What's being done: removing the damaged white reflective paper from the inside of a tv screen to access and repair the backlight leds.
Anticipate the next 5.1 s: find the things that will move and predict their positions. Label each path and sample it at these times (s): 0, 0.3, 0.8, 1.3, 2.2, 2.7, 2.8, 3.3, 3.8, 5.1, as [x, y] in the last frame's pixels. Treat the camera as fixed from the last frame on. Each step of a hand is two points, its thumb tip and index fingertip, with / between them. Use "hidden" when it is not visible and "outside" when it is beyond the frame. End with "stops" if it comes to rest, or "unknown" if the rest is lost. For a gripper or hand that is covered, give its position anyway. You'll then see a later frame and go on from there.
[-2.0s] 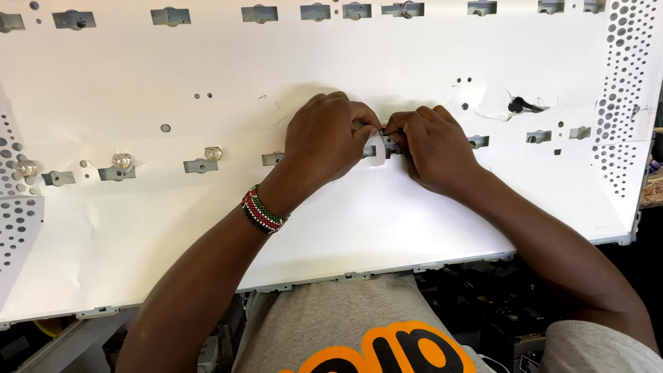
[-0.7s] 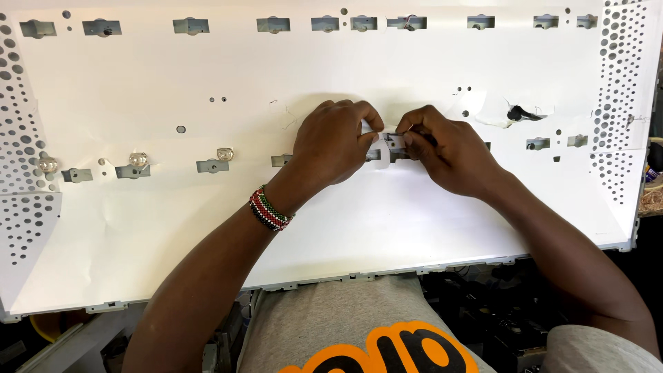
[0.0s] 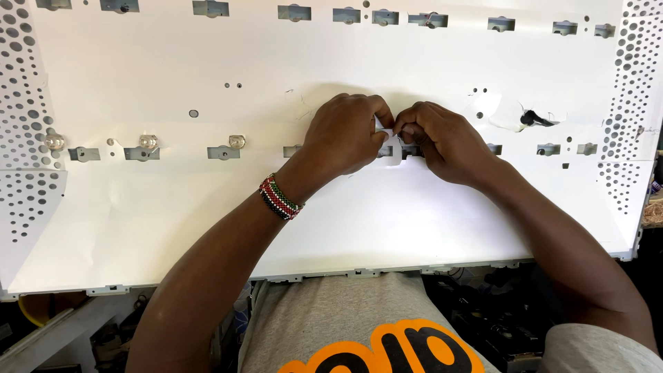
small metal blade: hidden hidden hidden hidden [406, 128] [398, 150] [395, 148] [392, 141] hidden hidden
right hand: [410, 127]/[402, 131] [410, 121]/[400, 124] [409, 126]/[401, 125] [408, 120]/[397, 118] [420, 118]/[414, 115] [407, 163]/[406, 151] [402, 161]/[406, 152] [394, 153]/[405, 152] [390, 152]/[399, 153] [392, 152]/[399, 153]

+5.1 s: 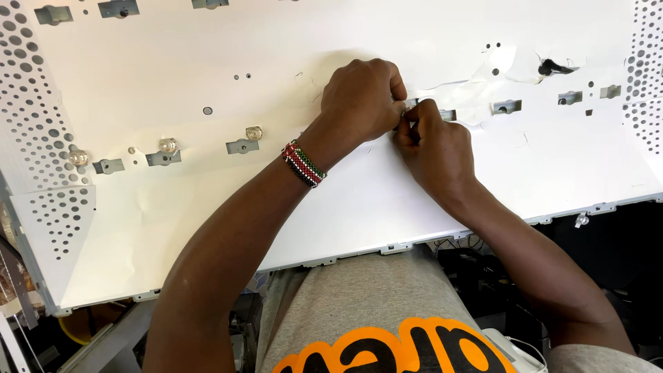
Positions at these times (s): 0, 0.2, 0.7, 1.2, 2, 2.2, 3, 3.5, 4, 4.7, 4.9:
small metal blade: hidden hidden hidden hidden hidden hidden [427, 90] [462, 78] [454, 96] [444, 120] [443, 121]
torn strip of white reflective paper: [406, 107] [407, 110] [413, 117] [414, 123] [416, 121] [417, 121] [409, 108] [472, 118] hidden hidden hidden
left hand: [400, 106]/[399, 103] [398, 107]/[398, 104] [392, 109]/[402, 98] [406, 111]/[410, 108] [405, 110]/[411, 109] [405, 111]/[413, 108] [393, 107]/[397, 89] [391, 104]/[399, 96] [399, 105]/[399, 100] stops
right hand: [408, 124]/[416, 123] [409, 127]/[415, 127] [446, 127]/[443, 110] [435, 117]/[426, 115] [432, 117]/[425, 117] [434, 115]/[428, 116] [409, 115]/[416, 108] [447, 107]/[445, 110] [478, 254]/[472, 246] [442, 146]/[432, 143] [442, 148]/[433, 143]

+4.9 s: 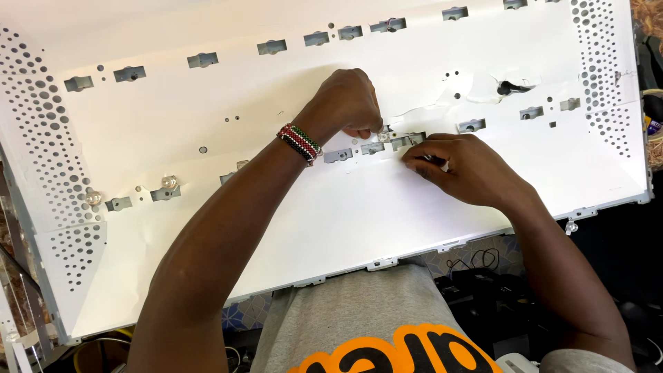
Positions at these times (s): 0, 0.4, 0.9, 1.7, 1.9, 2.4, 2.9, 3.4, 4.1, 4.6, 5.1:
small metal blade: [410, 142] [413, 143] [433, 157] [467, 179] [535, 218] [608, 168] hidden hidden hidden [598, 215] [522, 165]
left hand: [370, 130]/[371, 129] [373, 131]/[370, 125] [364, 123]/[368, 122] [431, 140]/[436, 119] [439, 152]/[447, 118] [452, 133]/[452, 118] [440, 127]/[445, 111] [423, 96]/[439, 93] [384, 124]/[379, 115] [382, 115]/[365, 122] [396, 121]/[373, 121]
right hand: [411, 165]/[405, 162] [416, 165]/[406, 160] [419, 169]/[410, 161] [443, 205]/[451, 174] [509, 235]/[509, 213] [600, 186]/[584, 171] [492, 124]/[482, 120] [529, 139]/[503, 125] [653, 372]/[598, 342] [629, 243]/[588, 236] [528, 185]/[516, 179]

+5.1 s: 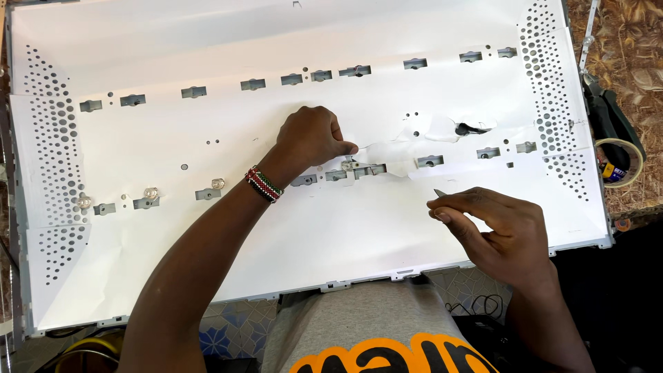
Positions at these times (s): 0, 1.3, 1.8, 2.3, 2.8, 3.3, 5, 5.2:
small metal blade: [439, 194] [422, 196] [416, 198] [415, 190] [412, 189] [420, 182] [408, 166] [400, 186]
left hand: [356, 152]/[335, 150] [352, 242]/[335, 194] [349, 231]/[330, 175] [344, 219]/[320, 169] [354, 220]/[335, 170] [319, 183]/[320, 170] outside [225, 211]/[219, 204]
right hand: [442, 212]/[436, 206] [424, 214]/[417, 208] [420, 217]/[414, 212] [416, 209]/[410, 202] [414, 207]/[407, 202] [421, 203]/[415, 192] [415, 187]/[407, 177] [405, 211]/[399, 199]

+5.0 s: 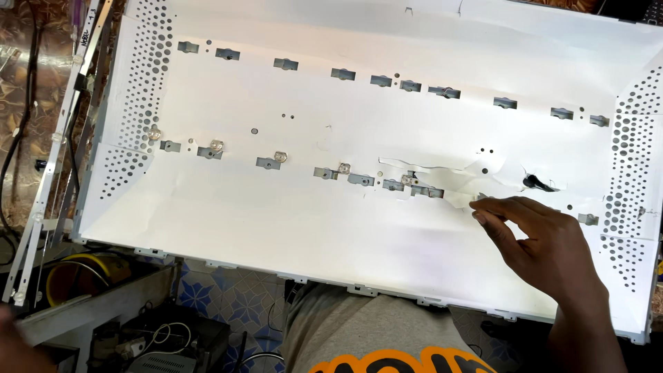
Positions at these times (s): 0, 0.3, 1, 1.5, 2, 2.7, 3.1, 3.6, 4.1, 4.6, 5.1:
small metal blade: [482, 197] [472, 214] [510, 229] [502, 214] [499, 228] [486, 226] [475, 229] [481, 236] [478, 213] [496, 219] [513, 227]
left hand: [29, 278]/[32, 283] [293, 182]/[287, 174] [311, 134]/[306, 138] outside [309, 164]/[316, 145] [315, 143]/[318, 147] [324, 153]/[319, 146] [310, 200]/[307, 197] [248, 342]/[228, 343] [379, 279]/[376, 262] [469, 193]/[473, 183]
right hand: [484, 220]/[476, 208] [470, 240]/[466, 227] [508, 253]/[498, 239] [501, 238]/[493, 225] [499, 256]/[489, 241] [485, 252]/[477, 240] [474, 254]/[465, 242] [482, 260]/[473, 244] [481, 236]/[473, 224] [512, 232]/[501, 210] [526, 238]/[517, 223]

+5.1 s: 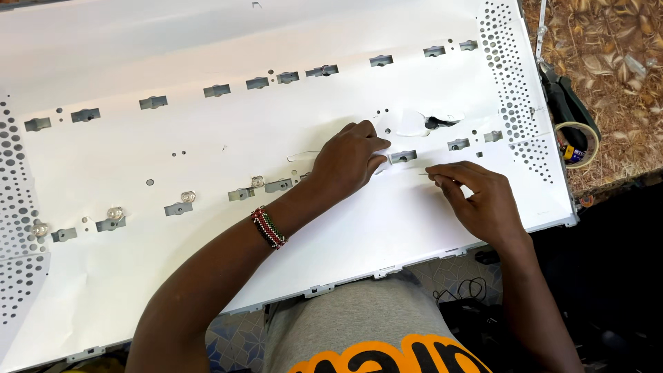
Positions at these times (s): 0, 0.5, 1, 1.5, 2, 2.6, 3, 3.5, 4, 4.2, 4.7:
left hand: [380, 157]/[382, 146] [374, 159]/[376, 151] [373, 163]/[368, 154] [371, 166]/[369, 157] stops
right hand: [439, 179]/[426, 169] [401, 149]/[388, 142] [397, 154]/[381, 149] [393, 156]/[382, 153] [394, 158]/[381, 157] [395, 154]/[382, 152] [397, 159]/[381, 156] [397, 160]/[383, 158] [402, 157]/[384, 153] stops

